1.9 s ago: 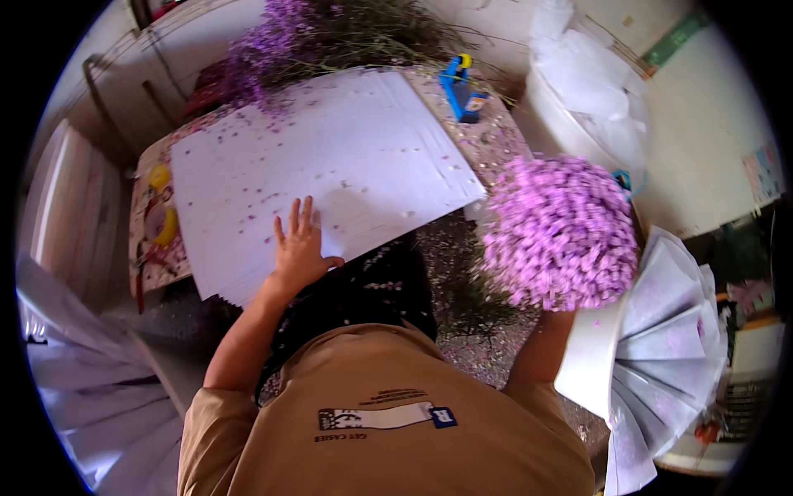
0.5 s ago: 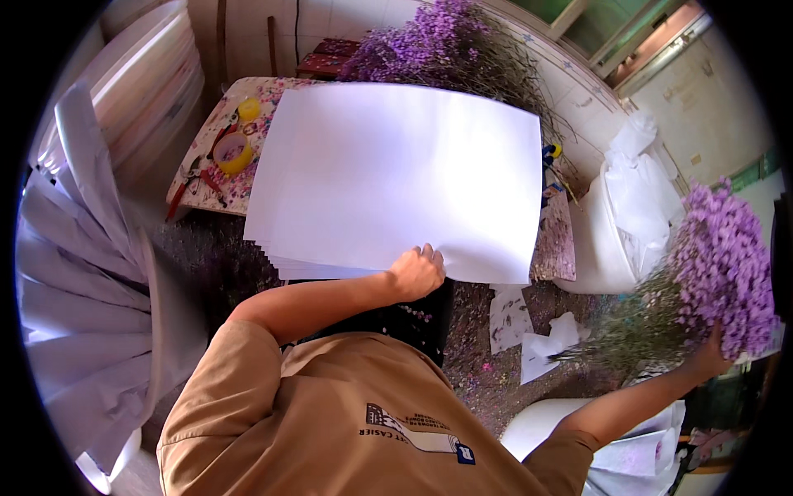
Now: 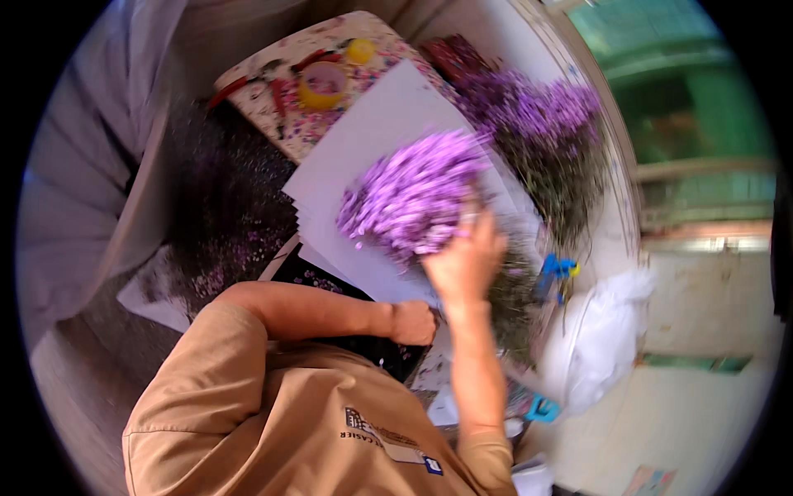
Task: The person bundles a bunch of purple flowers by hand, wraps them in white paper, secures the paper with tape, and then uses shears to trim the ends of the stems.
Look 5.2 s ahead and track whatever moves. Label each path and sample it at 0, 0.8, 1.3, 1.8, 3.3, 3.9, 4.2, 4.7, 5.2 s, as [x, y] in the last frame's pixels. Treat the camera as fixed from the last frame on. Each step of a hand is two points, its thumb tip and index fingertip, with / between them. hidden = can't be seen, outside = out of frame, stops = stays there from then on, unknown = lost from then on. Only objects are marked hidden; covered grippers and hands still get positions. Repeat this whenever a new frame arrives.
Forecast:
bunch of purple flowers: [440, 211] [379, 216] [392, 219] [412, 212] [458, 245] [437, 248] [453, 247] [465, 244] [468, 242]
white wrapping paper sheet: [428, 229] [429, 183] [431, 191] [424, 206] [444, 236] [426, 251] [442, 242] [455, 239] [458, 235]
left hand: [414, 337]/[416, 329] [381, 279]/[386, 271] [354, 288]/[350, 274] [385, 251]/[405, 225] [398, 192]/[452, 186] [373, 217]/[425, 209] [407, 189]/[433, 185] [411, 195]/[442, 188] [421, 184]/[443, 180]
right hand: [423, 231]/[477, 181] [394, 262]/[401, 186] [400, 244]/[413, 181] [401, 224]/[409, 172] [464, 287]/[477, 224] [442, 298]/[449, 254] [468, 283]/[451, 261] [459, 274]/[479, 230] [466, 260]/[475, 227]

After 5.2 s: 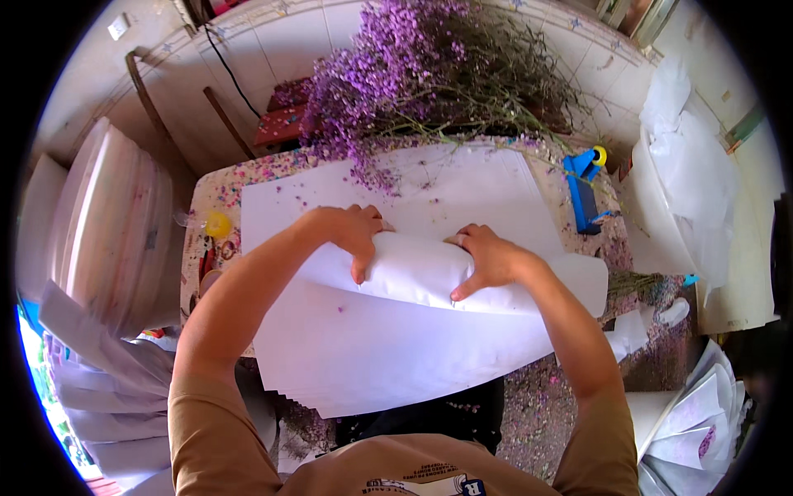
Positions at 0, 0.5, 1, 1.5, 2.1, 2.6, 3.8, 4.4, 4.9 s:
bunch of purple flowers: [452, 273] [456, 264] [459, 262] [457, 260] [456, 258] [460, 267] [433, 320] [430, 315] [425, 319]
white wrapping paper sheet: [440, 273] [442, 267] [445, 266] [443, 263] [442, 261] [445, 272] [422, 331] [412, 325] [410, 330]
left hand: [353, 279]/[383, 234] [356, 272]/[382, 224] [357, 272]/[379, 236] [357, 271]/[378, 231] [358, 268]/[380, 227] [362, 287]/[379, 240] [430, 363]/[414, 315] [433, 366]/[417, 315] [428, 361]/[407, 306]
right hand: [459, 300]/[451, 245] [458, 293]/[456, 239] [453, 294]/[452, 237] [450, 293]/[450, 231] [451, 290]/[447, 228] [453, 299]/[449, 236] [471, 352]/[439, 281] [473, 362]/[436, 281] [451, 416]/[446, 391]

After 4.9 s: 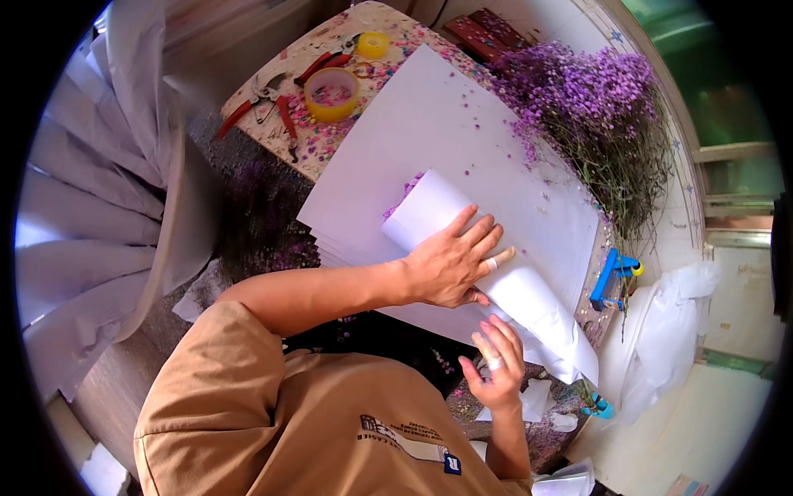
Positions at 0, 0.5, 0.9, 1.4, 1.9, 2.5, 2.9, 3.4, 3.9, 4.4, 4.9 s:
bunch of purple flowers: [489, 267] [490, 261] [492, 264] [490, 263] [493, 263] [501, 280] [522, 301] stops
white wrapping paper sheet: [489, 267] [491, 262] [492, 265] [490, 263] [493, 264] [504, 282] [523, 299] stops
left hand: [488, 300]/[512, 248] [490, 290]/[510, 243] [489, 291]/[509, 244] [490, 293]/[508, 245] [492, 292]/[509, 243] [475, 300]/[511, 248] [447, 290]/[511, 246] stops
right hand: [462, 360]/[479, 335] [532, 349]/[564, 325] [548, 369]/[567, 348] [535, 353]/[561, 330] [541, 353]/[563, 336] [532, 362]/[560, 336] [632, 308]/[627, 310] [624, 286]/[623, 291] [622, 285]/[612, 293] [615, 271]/[615, 273] [631, 310]/[626, 316]

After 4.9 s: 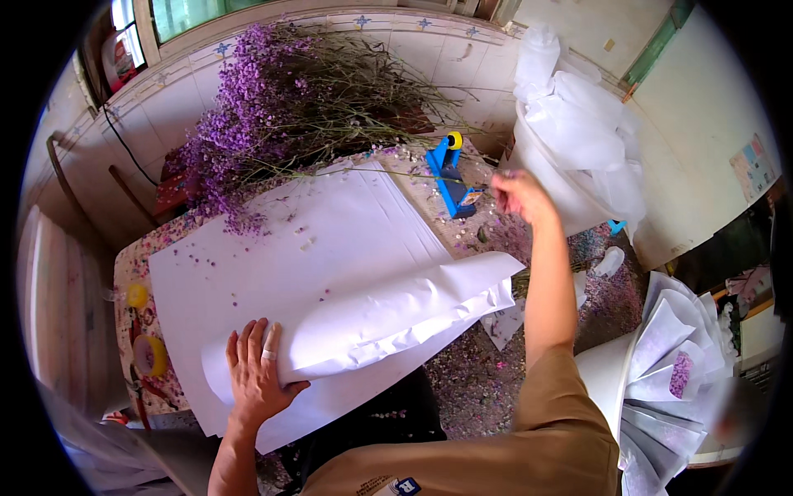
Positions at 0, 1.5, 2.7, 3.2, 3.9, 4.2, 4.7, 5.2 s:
bunch of purple flowers: [374, 322] [357, 325] [347, 323] [347, 323] [364, 319] [374, 317] [344, 287] [327, 298]
white wrapping paper sheet: [362, 326] [340, 333] [337, 335] [318, 345] [350, 322] [352, 322] [312, 294] [302, 307]
left hand: [305, 387]/[279, 327] [280, 334]/[274, 313] [227, 362]/[195, 347] [216, 361]/[223, 367] [213, 373]/[202, 366] [297, 359]/[289, 307] [233, 335]/[238, 280] [318, 305]/[319, 271]
right hand: [493, 176]/[498, 186] [363, 386]/[373, 371] [496, 204]/[508, 205] [224, 369]/[244, 379] [285, 357]/[260, 289] [374, 335]/[343, 287] [364, 300]/[350, 275] [412, 283]/[401, 259]

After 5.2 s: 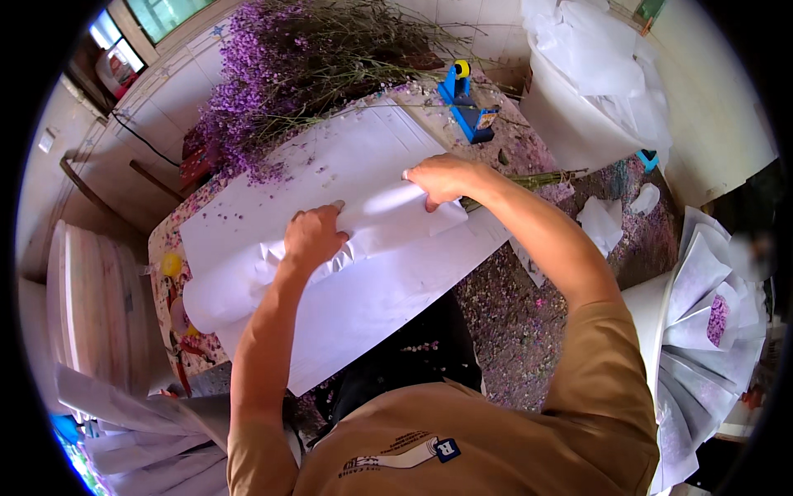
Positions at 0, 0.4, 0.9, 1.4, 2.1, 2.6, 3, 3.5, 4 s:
bunch of purple flowers: [353, 233] [359, 246] [357, 229] [348, 225] [372, 224] [414, 180] [433, 167] [414, 184] [404, 199]
white wrapping paper sheet: [328, 243] [334, 260] [326, 245] [315, 234] [341, 231] [381, 184] [407, 167] [392, 187] [379, 203]
left hand: [344, 240]/[342, 207] [421, 265]/[417, 208] [389, 231]/[397, 189] [380, 215]/[418, 202] [438, 222]/[446, 201] [457, 182]/[463, 166] [472, 173]/[476, 170] [480, 188]/[486, 172] [481, 189]/[483, 167]
right hand: [436, 209]/[423, 187] [433, 222]/[423, 195] [433, 209]/[419, 183] [442, 213]/[419, 168] [473, 216]/[467, 194] [479, 99]/[484, 103] [498, 157]/[495, 155] [506, 170]/[501, 172] [490, 154]/[496, 150]

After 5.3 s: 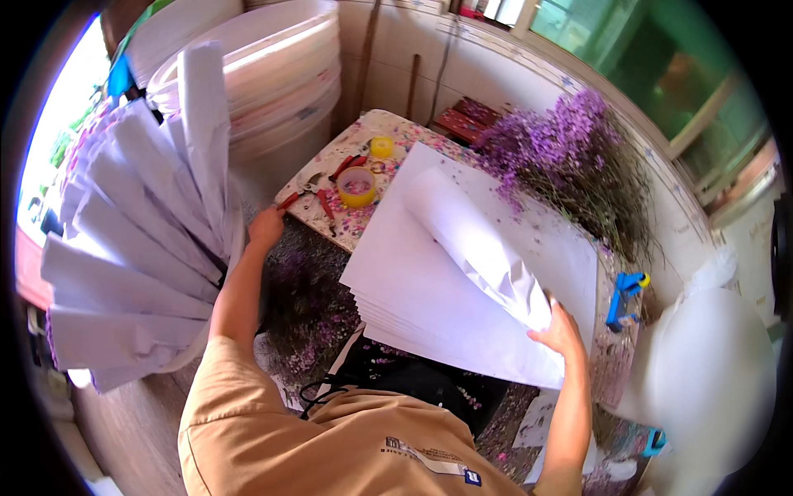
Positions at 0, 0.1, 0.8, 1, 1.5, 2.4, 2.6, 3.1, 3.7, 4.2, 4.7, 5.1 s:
bunch of purple flowers: [496, 267] [499, 273] [553, 332] [549, 332] [527, 312] [513, 299] [497, 290] [497, 290] [485, 270] [529, 310] [504, 412] [503, 406]
white wrapping paper sheet: [481, 248] [481, 251] [537, 308] [531, 309] [506, 285] [492, 273] [481, 274] [481, 274] [468, 250] [530, 335] [508, 416] [507, 409]
red-handled pruning shears: [309, 195] [307, 186] [566, 403] [571, 448] [577, 456] [590, 462] [585, 420] [342, 220] [306, 206] hidden hidden hidden
left hand: [282, 211]/[275, 212] [277, 211]/[274, 208] [532, 376]/[533, 368] [547, 340]/[564, 330] [539, 316]/[550, 302] [542, 321]/[558, 307] [533, 383]/[547, 368] [313, 229]/[317, 225] [366, 240]/[367, 224] [521, 374]/[527, 324] [489, 460]/[526, 427] [543, 398]/[583, 377]
right hand: [533, 334]/[553, 290] [528, 327]/[559, 284] [544, 403]/[561, 374] [556, 442]/[559, 436] [567, 453]/[574, 452] [584, 455]/[580, 453] [566, 427]/[576, 403] [533, 360]/[525, 351] [491, 293]/[511, 243] [517, 406]/[560, 356] [489, 448]/[548, 417] [492, 445]/[546, 412]

